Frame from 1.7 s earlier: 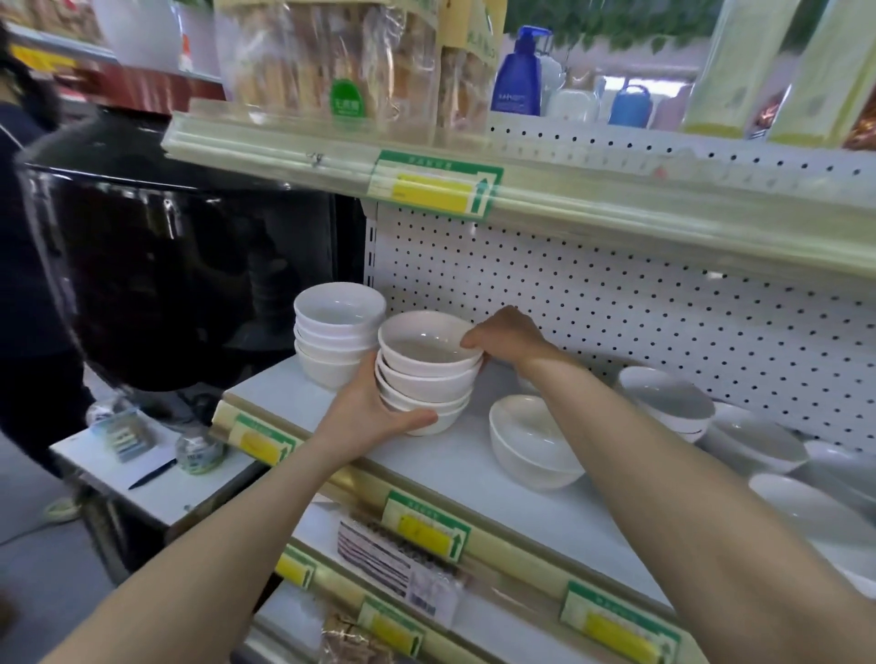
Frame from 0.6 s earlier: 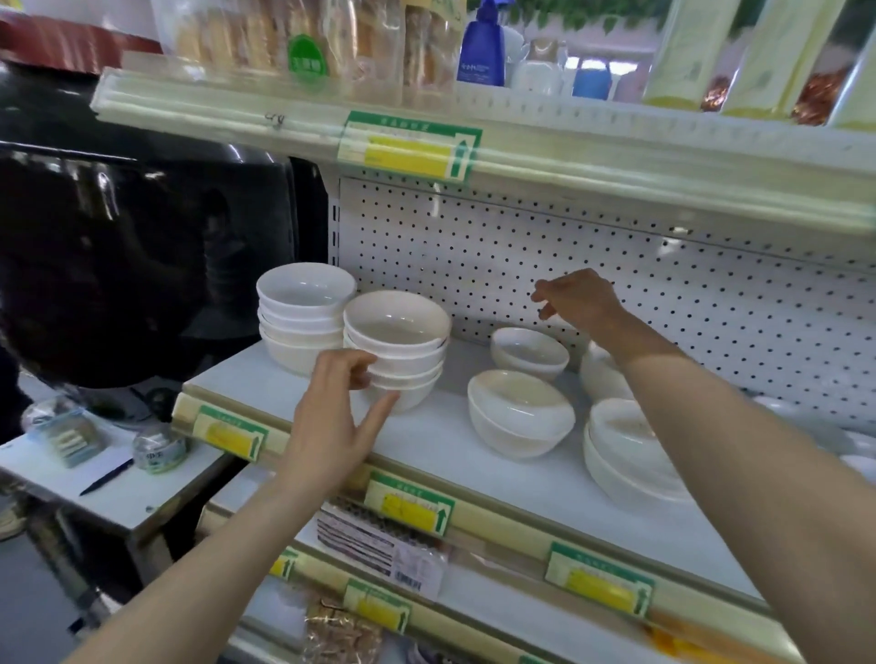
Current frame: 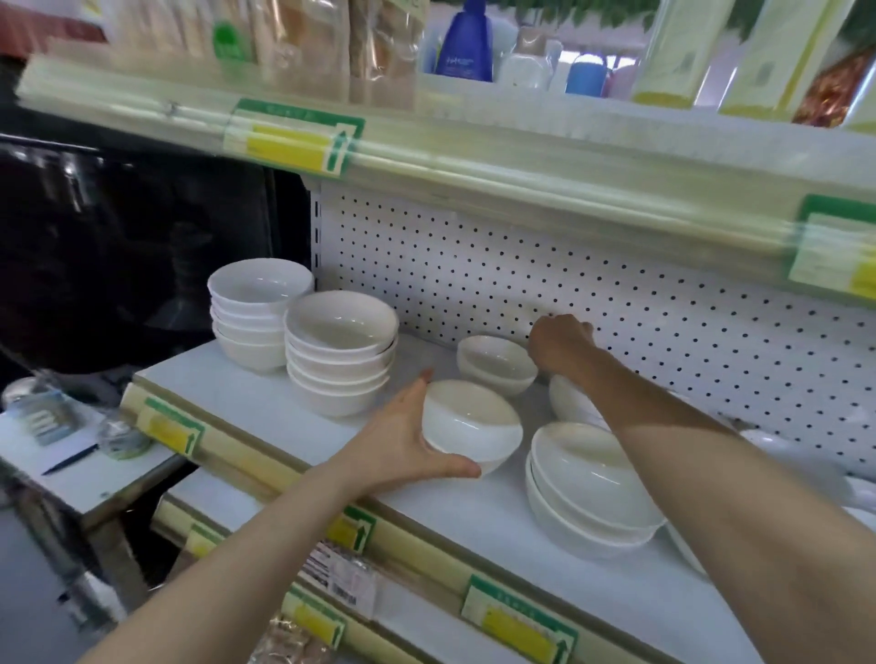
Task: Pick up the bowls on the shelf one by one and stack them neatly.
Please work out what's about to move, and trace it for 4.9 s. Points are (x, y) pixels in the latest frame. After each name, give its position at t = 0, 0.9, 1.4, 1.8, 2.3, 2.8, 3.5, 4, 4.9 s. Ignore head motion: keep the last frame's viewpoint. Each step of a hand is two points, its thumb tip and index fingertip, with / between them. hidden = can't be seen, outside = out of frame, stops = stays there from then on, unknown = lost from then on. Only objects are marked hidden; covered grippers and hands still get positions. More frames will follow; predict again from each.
small white footed bowl: (495, 367) (521, 321) (582, 340) (647, 362) (610, 376) stops
small white footed bowl: hidden hidden (684, 432) (684, 432) (684, 432) (684, 432) (723, 377) (635, 356) (638, 372)
left hand: (479, 470)/(434, 367) (475, 472)/(427, 375) (502, 401)/(484, 360) (563, 398)/(548, 403) (551, 397)/(534, 402) (551, 383)/(548, 381) (560, 390)/(553, 381) (565, 392)/(559, 388) (522, 379)/(530, 360)
right hand: (549, 346)/(547, 349) (569, 334)/(578, 328) (642, 349)/(641, 356) (711, 367)/(701, 372) (670, 382)/(656, 391) (715, 372)/(706, 386) (771, 384)/(782, 389) (686, 360)/(673, 368) (699, 329)/(675, 331)

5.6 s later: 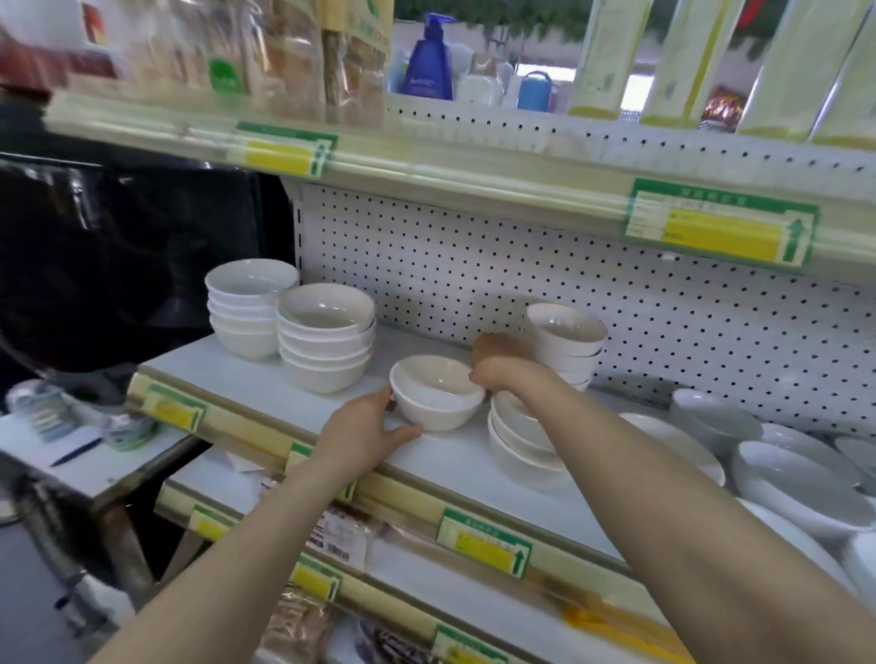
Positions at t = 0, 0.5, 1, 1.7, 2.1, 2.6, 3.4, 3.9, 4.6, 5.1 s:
medium cream ceramic bowl: (437, 392) (464, 353) (559, 405) (537, 400) (477, 374) (476, 372) (475, 375) (480, 389) stops
nested pair of cream bowls: (524, 441) (524, 441) (524, 441) (527, 444) (473, 416) (468, 413) (473, 417) (482, 420) stops
medium cream ceramic bowl: (676, 448) (676, 448) (676, 448) (676, 448) (676, 448) (676, 448) (564, 346) (484, 364) stops
left hand: (420, 428)/(400, 397) (443, 416)/(421, 368) (537, 487)/(516, 405) (529, 464)/(504, 398) (469, 430)/(448, 372) (473, 431)/(445, 374) (489, 425)/(444, 369) (485, 424)/(438, 373) (503, 437)/(495, 410) (694, 451)/(678, 418)
right hand: (486, 374)/(484, 376) (519, 343)/(519, 347) (629, 396)/(617, 409) (587, 389)/(589, 411) (529, 364)/(524, 385) (664, 389)/(665, 408) (595, 333)/(605, 337) (534, 345)/(542, 345) (594, 349)/(584, 367) (827, 397)/(831, 418)

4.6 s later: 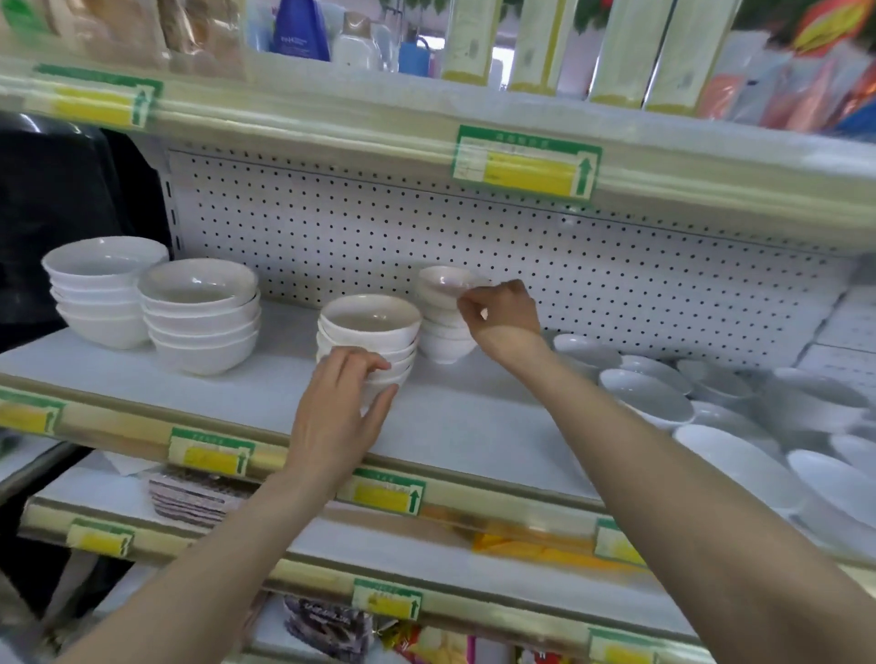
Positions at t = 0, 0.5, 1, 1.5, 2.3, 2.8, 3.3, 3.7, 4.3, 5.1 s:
small white flared bowl: (584, 356) (584, 356) (581, 356) (613, 322) (794, 365) (872, 396) (834, 441) (818, 472) (806, 472) (806, 472)
small white flared bowl: hidden hidden hidden hidden outside outside outside outside outside (855, 452)
left hand: (390, 388)/(380, 364) (560, 380)/(549, 355) (559, 373)/(545, 362) (563, 377)/(556, 367) (698, 405)/(693, 388) (798, 412)/(784, 400) (820, 448)/(785, 431) (860, 522)/(811, 473) (850, 516)/(779, 484) outside/(857, 486)
right hand: (471, 299)/(465, 318) (658, 323)/(661, 339) (610, 352)/(619, 359) (655, 326)/(660, 329) (860, 374)/outside outside outside outside outside outside

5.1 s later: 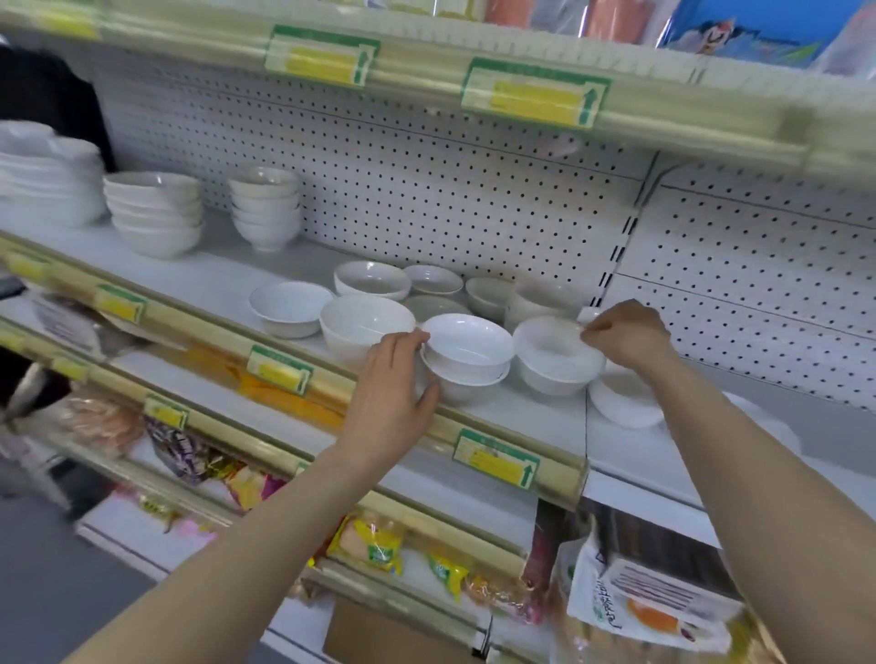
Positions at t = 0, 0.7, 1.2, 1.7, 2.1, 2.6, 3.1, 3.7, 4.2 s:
small white flared bowl: (556, 355) (481, 325) (493, 336) (513, 344) stops
small white flared bowl: (624, 398) (624, 398) (624, 398) (624, 398) (632, 363) (529, 297) (523, 315) (523, 322) (523, 322)
left hand: (435, 384)/(425, 335) (480, 399)/(431, 337) (493, 398)/(451, 347) (515, 392)/(478, 334) (519, 392)/(482, 337) (518, 388)/(484, 338) (512, 389)/(481, 339) (513, 260)/(509, 245) (586, 307)/(558, 311)
right hand: (586, 335)/(588, 339) (521, 316)/(527, 317) (539, 336)/(536, 343) (663, 352)/(675, 354) (667, 352)/(682, 350) (583, 295)/(586, 296) (570, 313)/(563, 317) (666, 307)/(656, 313) (635, 331)/(644, 329)

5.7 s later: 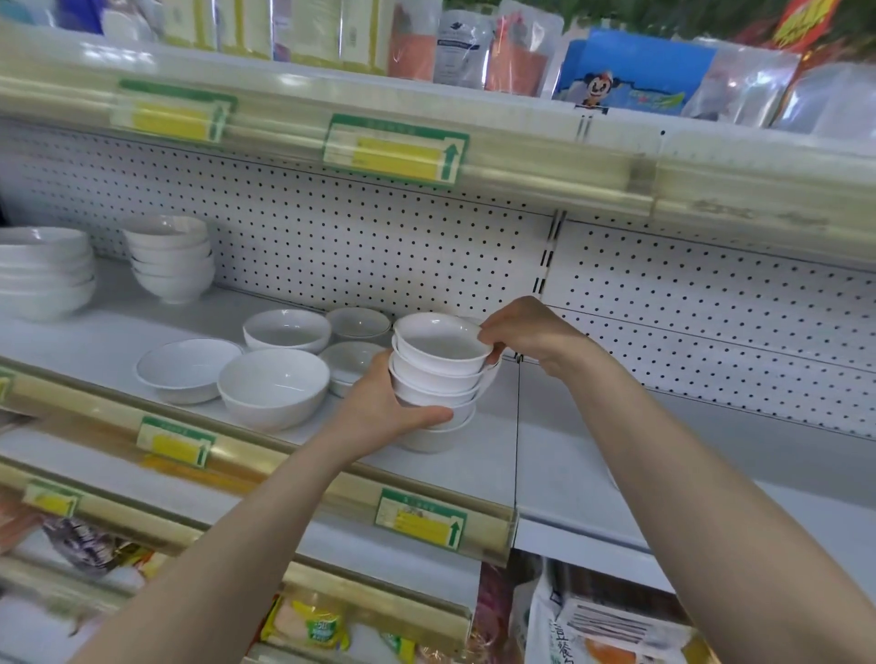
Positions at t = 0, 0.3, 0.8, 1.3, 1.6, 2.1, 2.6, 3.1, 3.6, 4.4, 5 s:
deep white ceramic bowl: (667, 454) (667, 454) (667, 454) (640, 447) (581, 348) (479, 288) (469, 312) (481, 318) stops
round cream ceramic bowl: (274, 389) (274, 389) (274, 389) (274, 389) (274, 389) (274, 389) (274, 389) (274, 389) (274, 389) (261, 381) (282, 277)
left hand: (450, 413)/(412, 356) (445, 412)/(410, 356) (440, 419)/(404, 372) (429, 439)/(405, 396) (363, 385)/(360, 349) (395, 315)/(409, 306) (415, 344)/(436, 347) (394, 328)/(407, 311) (261, 306)/(276, 286) (160, 354)/(203, 337) (191, 333)/(210, 324)
right hand: (491, 342)/(483, 349) (488, 340)/(475, 348) (679, 413)/(678, 407) (659, 423)/(666, 429) (624, 347)/(610, 357) (530, 303)/(520, 308) (510, 328)/(498, 333) (471, 261)/(475, 259) (359, 268)/(367, 275) (322, 362)/(317, 360) (350, 291)/(347, 299)

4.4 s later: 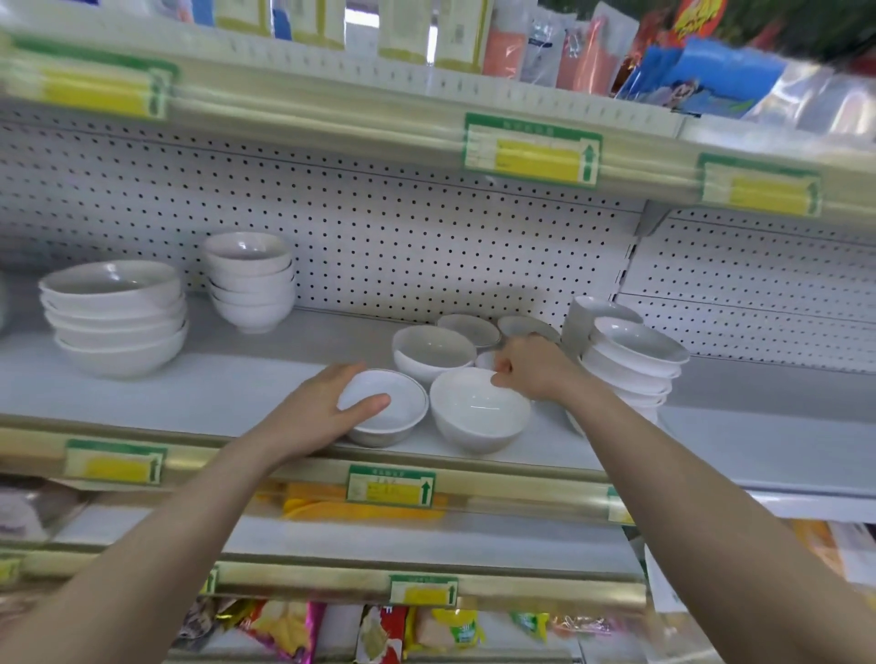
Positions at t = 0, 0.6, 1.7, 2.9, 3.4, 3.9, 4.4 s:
round cream ceramic bowl: (480, 408) (479, 300) (419, 333) (381, 320) stops
shallow white rimmed dish: (487, 361) (487, 361) (487, 361) (480, 383) (433, 349) (387, 388) (404, 378)
left hand: (389, 398)/(377, 371) (376, 369)/(365, 355) (374, 342)/(375, 353) (337, 378)/(351, 381) (369, 445)/(358, 400) (370, 432)/(355, 411) (386, 423)/(375, 388)
right hand: (500, 378)/(519, 378) (531, 305)/(530, 314) (467, 336)/(458, 342) (514, 360)/(514, 349) (476, 349)/(480, 348) (427, 377)/(433, 383) (472, 328)/(476, 347)

